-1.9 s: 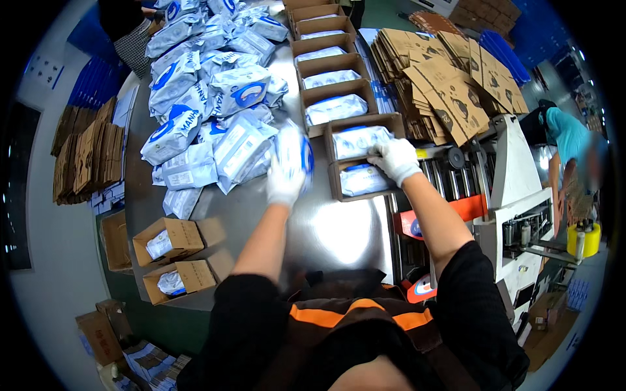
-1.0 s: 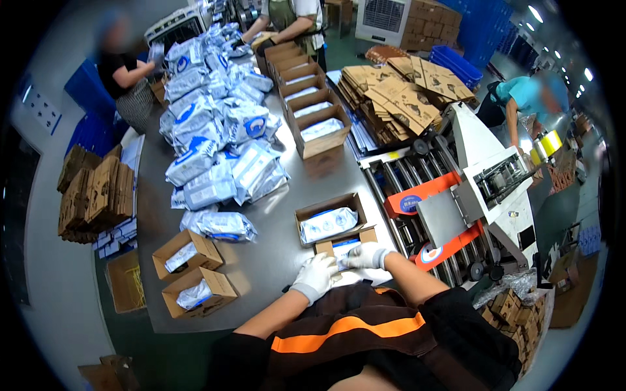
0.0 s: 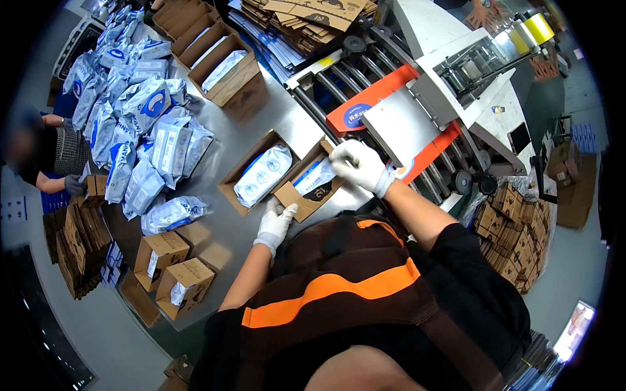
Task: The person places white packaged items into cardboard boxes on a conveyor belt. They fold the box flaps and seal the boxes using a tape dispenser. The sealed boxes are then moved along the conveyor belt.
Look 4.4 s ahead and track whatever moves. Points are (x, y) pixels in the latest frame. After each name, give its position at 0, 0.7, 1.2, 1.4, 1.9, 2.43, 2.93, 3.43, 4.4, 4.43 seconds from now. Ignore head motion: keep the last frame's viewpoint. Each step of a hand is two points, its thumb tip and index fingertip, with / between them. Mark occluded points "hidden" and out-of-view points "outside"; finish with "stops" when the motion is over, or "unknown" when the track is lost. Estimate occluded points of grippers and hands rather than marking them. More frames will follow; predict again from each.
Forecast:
small cardboard box with wipes pack: (313, 182) (330, 170) (364, 148) (364, 148) hidden hidden hidden hidden hidden hidden
small cardboard box with wipes pack: (261, 175) (261, 175) (261, 175) (285, 209) (282, 194) (316, 196) (373, 151) hidden hidden hidden
small cardboard box with wipes pack: (225, 72) (225, 72) (283, 150) (280, 150) (280, 150) (280, 150) (280, 150) (296, 173) (356, 154) (366, 144)
left hand: (295, 204)/(281, 197) (320, 191)/(315, 190) (254, 223)/(213, 213) (277, 227)/(238, 209) (277, 220)/(272, 211) (303, 213)/(288, 203) (321, 187)/(313, 181) (288, 202)/(278, 185) (337, 163)/(337, 163) (329, 165)/(329, 164)
right hand: (335, 169)/(336, 160) (345, 182)/(339, 161) (295, 163)/(312, 156) (311, 173)/(323, 181) (285, 179)/(289, 179) (316, 210)/(318, 180) (314, 140)/(324, 116) (313, 157)/(320, 153) (332, 153)/(327, 139) (320, 147)/(313, 132)

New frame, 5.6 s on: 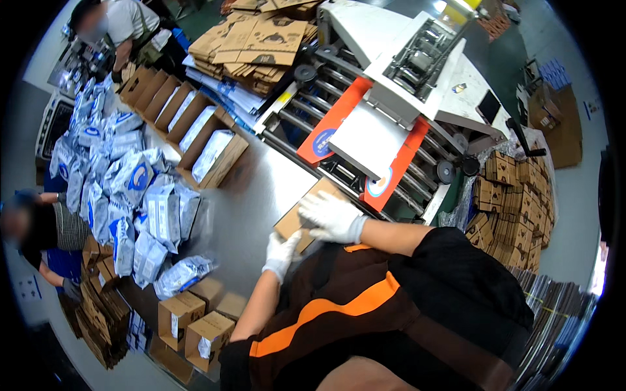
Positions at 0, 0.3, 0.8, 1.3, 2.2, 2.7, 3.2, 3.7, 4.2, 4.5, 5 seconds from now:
small cardboard box with wipes pack: (311, 215) (321, 188) hidden hidden hidden hidden hidden hidden hidden hidden hidden
small cardboard box with wipes pack: (212, 156) (212, 156) (241, 194) (264, 197) (342, 178) hidden hidden hidden hidden hidden hidden
small cardboard box with wipes pack: (197, 128) (197, 128) (197, 128) (197, 128) (197, 128) (197, 128) (201, 275) (194, 281) stops
small cardboard box with wipes pack: (181, 110) (181, 110) (181, 110) (181, 110) (181, 110) (181, 110) (219, 251) (221, 272) stops
small cardboard box with wipes pack: (166, 103) (166, 103) (166, 103) (166, 103) (166, 103) (175, 116) (248, 221) (251, 256) (251, 256) (251, 256) (258, 253)
small cardboard box with wipes pack: (153, 93) (153, 93) (153, 93) (153, 93) (153, 93) (158, 101) (261, 188) (311, 189) (302, 190) (307, 197) (346, 170)
left hand: (301, 230)/(286, 229) (308, 209)/(313, 205) (251, 229)/(220, 224) (264, 204)/(256, 207) (276, 205)/(257, 196) (254, 215)/(231, 217) (204, 269)/(208, 272) (327, 255)/(303, 237) (306, 211)/(299, 212) (304, 210)/(276, 214) (280, 252)/(269, 247)
right hand: (314, 231)/(304, 207) (300, 184)/(293, 172) (264, 193)/(263, 189) (265, 197)/(264, 181) (211, 118)/(196, 99) (168, 110)/(176, 100) (246, 215)/(264, 204) (324, 163)/(328, 156) (305, 194)/(313, 185) (304, 205)/(297, 185) (309, 191)/(308, 177)

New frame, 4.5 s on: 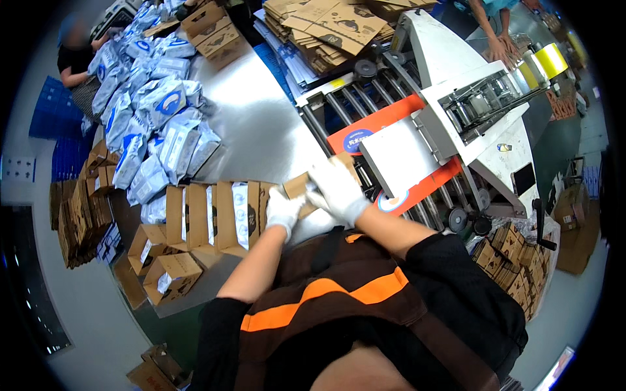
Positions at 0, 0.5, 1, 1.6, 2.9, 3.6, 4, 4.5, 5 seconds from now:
small cardboard box with wipes pack: (180, 213) (180, 213) (180, 213) (180, 213) (180, 213) (223, 214) (236, 217) (311, 205) (358, 182)
small cardboard box with wipes pack: (205, 215) (205, 215) (205, 215) (205, 215) (294, 215) (365, 177) hidden hidden hidden
small cardboard box with wipes pack: (242, 215) (251, 216) (286, 195) (339, 186) hidden hidden hidden hidden hidden
small cardboard box with wipes pack: (319, 184) (365, 175) hidden hidden hidden hidden hidden hidden hidden
left hand: (311, 194)/(283, 187) (272, 223)/(263, 215) (290, 216)/(285, 212) (333, 201)/(317, 192) (299, 230)/(272, 205) (237, 229)/(225, 221) (236, 231)/(230, 221) (305, 215)/(293, 198) (157, 260)/(140, 248)
right hand: (313, 190)/(314, 168) (323, 179)/(328, 165) (306, 199)/(317, 190) (343, 198)/(343, 174) (303, 222)/(295, 194) (273, 203)/(276, 178) (253, 226)/(255, 219) (318, 214)/(313, 192) (318, 212)/(315, 208)

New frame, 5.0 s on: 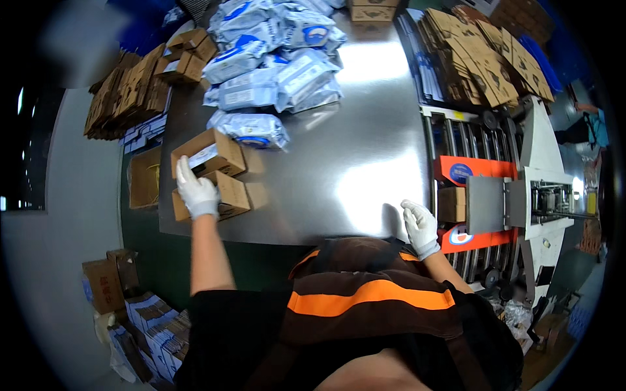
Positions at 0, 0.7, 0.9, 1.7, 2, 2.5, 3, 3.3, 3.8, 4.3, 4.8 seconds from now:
small cardboard box with wipes pack: (207, 156) (358, 154) (378, 145) (378, 145) (372, 146) (375, 150) (432, 202) hidden hidden hidden hidden
small cardboard box with wipes pack: (214, 197) (365, 198) (396, 184) (438, 196) (456, 196) hidden hidden hidden hidden hidden hidden
small cardboard box with wipes pack: (374, 10) (374, 10) (374, 10) (374, 10) (374, 10) (374, 10) (374, 10) (374, 10) (391, 113) (378, 181) (364, 162)
left hand: (211, 175)/(198, 153) (365, 179)/(358, 171) (368, 188)/(359, 171) (426, 202)/(412, 193) (371, 163)/(347, 140) (358, 156)/(345, 131) (411, 208)/(402, 181) (398, 171)/(399, 162) (394, 103)/(381, 89) (355, 152)/(355, 159) (350, 176)/(343, 162)
right hand: (405, 210)/(403, 206) (398, 183)/(407, 186) (424, 176)/(429, 179) (440, 209)/(449, 197) (402, 156)/(404, 161) (361, 154)/(379, 127) (425, 208)/(438, 189) (424, 138)/(433, 125) (413, 152)/(413, 144) (414, 174)/(414, 178) (374, 149)/(384, 153)

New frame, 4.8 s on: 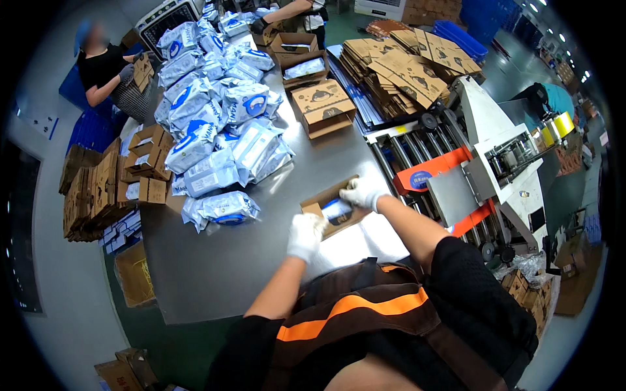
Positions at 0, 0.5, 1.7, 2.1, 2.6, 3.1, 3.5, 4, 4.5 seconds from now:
small cardboard box with wipes pack: (333, 208) (383, 218) hidden hidden hidden hidden hidden hidden hidden
small cardboard box with wipes pack: (323, 106) (323, 106) (352, 147) (359, 226) (329, 254) (340, 254) (414, 209) hidden hidden
printed brown cardboard box: hidden hidden hidden hidden hidden hidden (414, 83) (420, 79) (361, 220)
left hand: (324, 224)/(315, 214) (364, 231)/(347, 223) (346, 140)/(342, 121) (331, 211)/(327, 215) (324, 263)/(322, 251) (329, 250)/(311, 243) (395, 219)/(377, 216) (366, 208)/(365, 210) (326, 239)/(330, 233)
right hand: (337, 193)/(347, 193) (380, 237)/(384, 213) (367, 198)/(371, 202) (395, 211)/(393, 211) (346, 245)/(354, 242) (343, 263)/(343, 238) (408, 220)/(410, 207) (419, 106)/(421, 91) (385, 207)/(374, 196)

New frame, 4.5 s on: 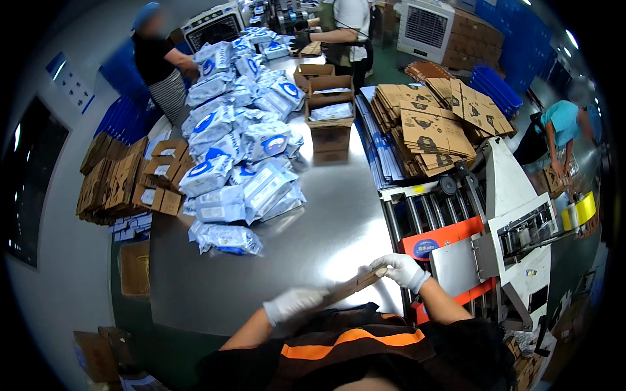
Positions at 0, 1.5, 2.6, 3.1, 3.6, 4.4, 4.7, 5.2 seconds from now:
white and blue wipes pack: (232, 239) (232, 239) (226, 238) (223, 317) (249, 307) (196, 263) (189, 273) (189, 273)
printed brown cardboard box: (349, 286) (262, 330) (232, 313) (253, 312) (251, 308) (204, 266) (193, 273) (193, 273)
bunch of flattened printed cartons: (433, 134) (433, 134) (433, 134) (433, 134) (433, 134) (433, 134) (432, 135) (386, 156)
left hand: (315, 293)/(321, 287) (281, 322)/(278, 306) (202, 293)/(214, 295) (228, 289)/(237, 288) (230, 290)/(234, 292) (177, 240)/(170, 232) (236, 270)/(235, 264) (271, 266)/(248, 238)
right hand: (380, 274)/(371, 261) (283, 316)/(278, 310) (236, 249)/(236, 216) (236, 324)/(216, 299) (270, 316)/(248, 293) (374, 193)/(386, 172) (412, 154)/(421, 131) (444, 150)/(449, 128)

